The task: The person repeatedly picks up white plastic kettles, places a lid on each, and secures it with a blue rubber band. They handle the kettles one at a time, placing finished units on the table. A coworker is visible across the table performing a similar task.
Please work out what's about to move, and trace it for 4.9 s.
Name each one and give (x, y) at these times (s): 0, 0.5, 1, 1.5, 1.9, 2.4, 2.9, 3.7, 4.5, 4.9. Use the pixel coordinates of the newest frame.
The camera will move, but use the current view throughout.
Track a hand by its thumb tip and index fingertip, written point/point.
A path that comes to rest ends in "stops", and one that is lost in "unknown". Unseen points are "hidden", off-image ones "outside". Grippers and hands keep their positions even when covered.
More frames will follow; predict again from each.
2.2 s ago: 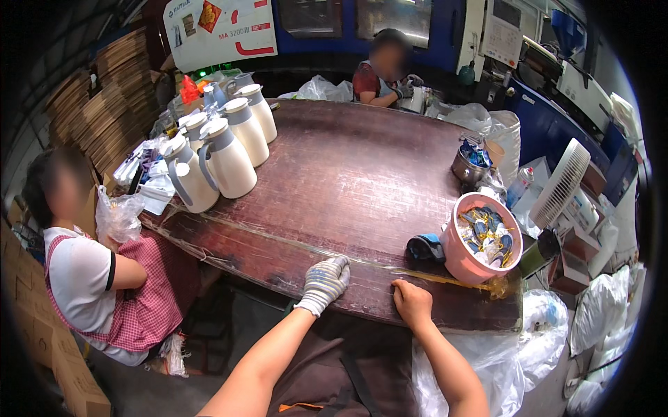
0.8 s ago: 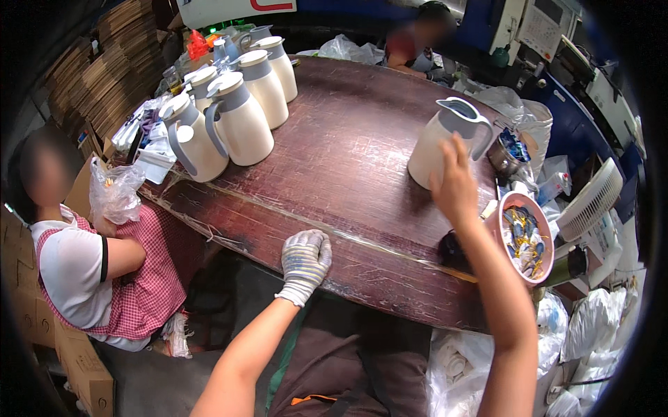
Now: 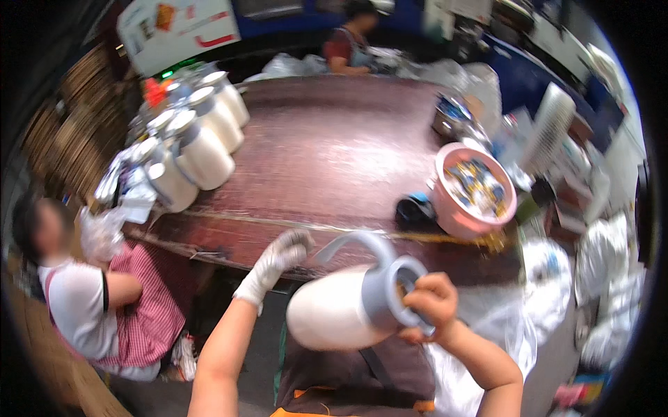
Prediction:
white kettle with grey handle: (350, 304) (365, 349) (372, 348) (372, 349) (357, 349) (343, 354) (356, 355) (344, 355) (350, 348) (326, 362)
white kettle lid with grey lever: hidden hidden hidden (401, 327) (390, 335) (376, 341) (380, 325) (376, 322) (380, 307) (353, 354)
left hand: (301, 255)/(306, 245) (330, 340)/(339, 324) (345, 334)/(349, 319) (359, 354)/(359, 338) (356, 359)/(356, 338) (345, 338)/(350, 319) (357, 333)/(356, 319) (342, 340)/(343, 330) (380, 377)/(379, 348) (321, 338)/(327, 321)
right hand: (389, 329)/(404, 300) (442, 328)/(449, 322) (433, 331)/(442, 326) (424, 332)/(422, 309) (377, 357)/(383, 309) (363, 365)/(363, 330) (372, 333)/(375, 309) (366, 346)/(359, 311) (368, 313)/(372, 294) (348, 398)/(332, 362)

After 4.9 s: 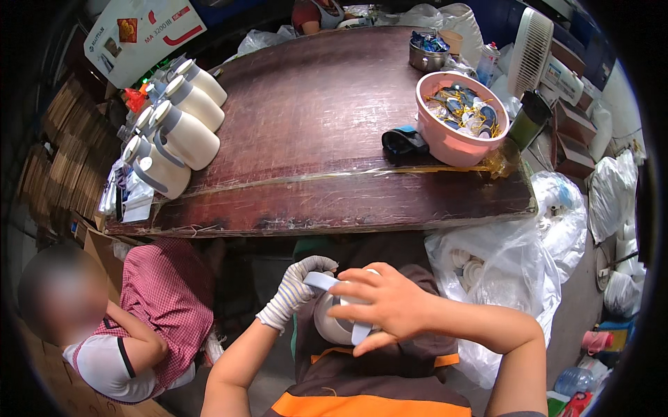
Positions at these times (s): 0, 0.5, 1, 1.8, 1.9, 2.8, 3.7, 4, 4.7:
white kettle with grey handle: (336, 313) (365, 294) (363, 273) (356, 279) (354, 278) (351, 278) (336, 298) (332, 302) (210, 164)
white kettle lid with grey lever: (358, 297) (373, 239) (356, 207) (343, 220) (342, 219) (327, 212) (322, 245) (312, 253) (176, 134)
round blue tag with gold string: hidden hidden hidden hidden hidden (354, 258) (381, 294) hidden hidden
left hand: (331, 288)/(334, 269) (368, 307)/(371, 303) (370, 270)/(373, 269) (344, 271)/(351, 265) (345, 272)/(351, 265) (346, 270)/(340, 248) (316, 278)/(308, 264) (307, 282)/(297, 266) (194, 189)/(182, 190)
right hand: (358, 349)/(337, 308) (381, 248)/(377, 213) (468, 136)/(467, 133) (399, 259)/(402, 253) (388, 266)/(392, 261) (351, 279)/(355, 264) (382, 303)/(392, 297) (383, 301)/(392, 296) (407, 288)/(409, 289)

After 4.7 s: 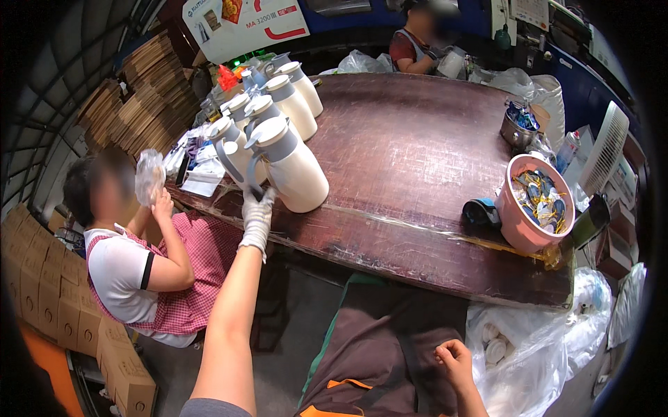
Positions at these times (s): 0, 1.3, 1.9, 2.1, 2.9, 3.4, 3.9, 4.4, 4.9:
white kettle with grey handle: (293, 172) (281, 161) stops
white kettle with grey handle: (452, 65) (452, 65) (452, 65) (452, 65) (434, 155) (437, 248) (401, 342) (403, 350) (404, 344)
white kettle lid with grey lever: (269, 131) (256, 124) stops
left hand: (271, 190)/(257, 186) (341, 221)/(337, 219) (345, 225)/(342, 221) (347, 221)/(342, 220) (370, 221)/(366, 220) (360, 213)/(361, 214) (420, 316)/(421, 305) (426, 329)/(423, 319) (412, 330)/(408, 319)
right hand: (438, 348)/(438, 349) (457, 255)/(459, 249) (455, 256)/(457, 251) (455, 256)/(457, 251) (421, 148)/(423, 112) (483, 265)/(489, 254) (499, 330)/(498, 327) (488, 348)/(505, 342) (492, 363)/(515, 352)

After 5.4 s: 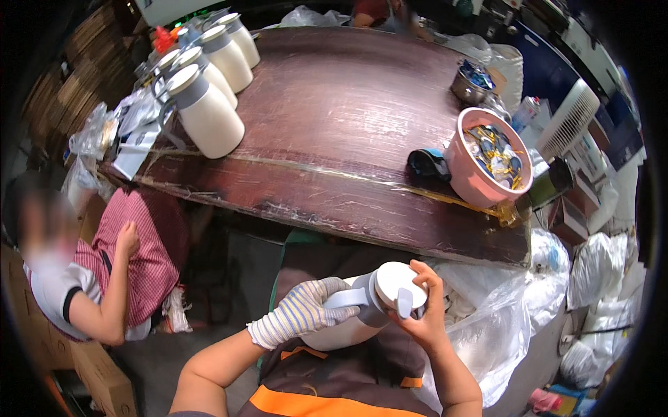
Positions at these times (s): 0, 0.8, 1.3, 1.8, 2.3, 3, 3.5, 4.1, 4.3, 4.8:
white kettle with grey handle: (350, 315) (336, 318) (355, 312) (333, 245) (316, 290) (332, 302) (303, 294) (346, 322) (347, 300) (347, 285)
white kettle lid with grey lever: (401, 287) (379, 281) (420, 310) (364, 273) (370, 278) (379, 288) (352, 310) (377, 282) (369, 250) (363, 221)
left hand: (359, 313)/(356, 294) (341, 300)/(346, 281) (361, 346)/(372, 324) (364, 259)/(375, 245) (341, 258)/(351, 246) (344, 297)/(351, 286) (346, 274)/(354, 258) (351, 335)/(357, 332) (359, 310)/(361, 313) (363, 275)/(365, 278)
right hand: (391, 315)/(416, 279) (358, 304)/(372, 261) (400, 305)/(432, 285) (337, 320)/(362, 277) (342, 295)/(369, 260) (362, 301)/(378, 273) (318, 359)/(324, 319) (353, 304)/(365, 259) (404, 251)/(408, 215) (497, 185)/(496, 182)

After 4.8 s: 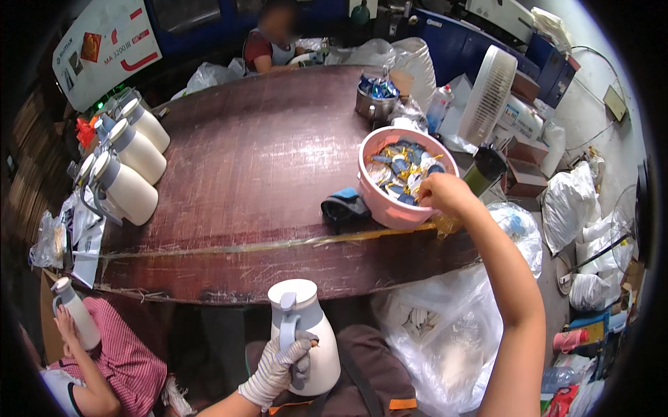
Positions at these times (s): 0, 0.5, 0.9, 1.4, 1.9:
round blue tag with gold string: hidden (428, 191) (324, 329) (309, 335) (273, 323)
left hand: (307, 341)/(313, 341) (300, 337)/(317, 341) (295, 340)/(303, 332) (292, 337)/(292, 332) (265, 327)/(260, 317)
right hand: (427, 201)/(424, 198) (430, 195)/(429, 178) (326, 327)/(326, 314) (312, 330)/(303, 332) (329, 323)/(311, 317)

